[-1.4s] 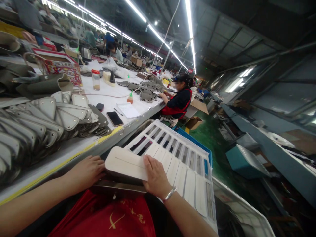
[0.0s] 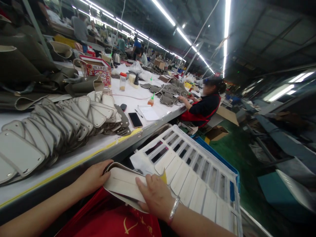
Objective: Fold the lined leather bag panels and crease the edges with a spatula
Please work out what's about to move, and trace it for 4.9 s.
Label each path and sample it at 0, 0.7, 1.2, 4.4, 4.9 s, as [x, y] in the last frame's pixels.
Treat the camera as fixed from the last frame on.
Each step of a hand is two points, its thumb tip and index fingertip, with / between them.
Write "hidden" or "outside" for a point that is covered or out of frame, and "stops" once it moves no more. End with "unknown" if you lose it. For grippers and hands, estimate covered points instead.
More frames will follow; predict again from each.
bag lining insert with white oval base: [128, 184] [132, 184] [136, 183] hidden [136, 185]
gray leather bag shell: [126, 197] [129, 199] [133, 192] hidden [134, 196]
left hand: [109, 171]/[114, 162] [119, 205]/[133, 194] [134, 204]/[155, 195] unknown
right hand: [139, 205]/[137, 179] [163, 183]/[163, 174] [163, 201]/[160, 188] unknown

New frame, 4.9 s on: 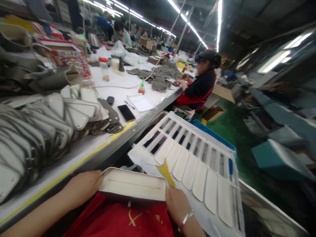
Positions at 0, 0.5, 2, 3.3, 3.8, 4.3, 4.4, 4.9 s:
bag lining insert with white oval base: [133, 185] [133, 184] [134, 186] [132, 185] [134, 186] [122, 185] stops
gray leather bag shell: [132, 197] [132, 196] [133, 199] [130, 198] [133, 199] [122, 191] [123, 190] [123, 188]
left hand: [99, 178]/[98, 183] [105, 169]/[99, 183] [106, 176]/[99, 185] [109, 174]/[99, 181] [135, 197]/[142, 187] [146, 214]/[156, 198] [146, 214]/[157, 198] [148, 210]/[159, 195]
right hand: [166, 189]/[164, 196] [166, 187]/[165, 197] [167, 191]/[164, 196] [165, 188]/[164, 195] [167, 191]/[166, 196] [166, 185]/[164, 199] [167, 184]/[165, 198] [159, 187]/[164, 192]

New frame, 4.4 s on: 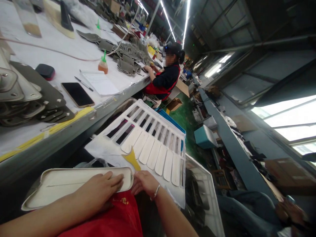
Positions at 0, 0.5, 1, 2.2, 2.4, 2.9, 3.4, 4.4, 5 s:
bag lining insert with white oval base: [78, 184] [79, 182] [87, 184] [94, 188] [94, 188] [96, 188] [86, 184] [88, 184] [93, 186]
gray leather bag shell: [78, 190] [79, 188] [85, 199] [94, 198] [94, 198] [97, 197] [87, 194] [87, 195] [92, 197]
left hand: [111, 204]/[123, 185] [113, 200]/[125, 183] [35, 181]/[24, 186] [112, 174]/[118, 173] [111, 174]/[117, 176] [101, 175]/[115, 172] [72, 173]/[94, 168] unknown
right hand: [133, 170]/[132, 183] [125, 175]/[131, 178] [126, 175]/[130, 178] [129, 170]/[126, 171] [128, 171]/[126, 172] [121, 170]/[127, 169] [110, 168]/[105, 167] [60, 167]/[56, 171] [124, 171]/[119, 164]

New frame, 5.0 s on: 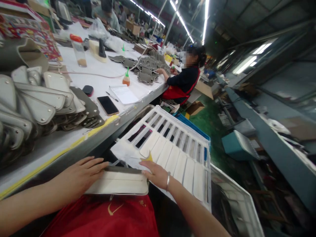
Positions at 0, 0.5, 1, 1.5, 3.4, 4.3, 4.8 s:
bag lining insert with white oval base: [117, 184] [107, 183] [108, 183] [107, 182] [110, 175] [108, 175] [105, 175]
gray leather bag shell: [116, 193] [107, 191] [107, 191] [106, 191] [109, 184] [106, 183] [104, 184]
left hand: [91, 182]/[108, 177] [126, 195]/[127, 199] [129, 191]/[130, 190] [128, 190]/[129, 186] [101, 180]/[99, 185] [76, 179]/[76, 183] [70, 181]/[74, 181]
right hand: [142, 174]/[138, 166] [144, 198]/[143, 197] [145, 194]/[146, 192] [137, 188]/[131, 202] unknown

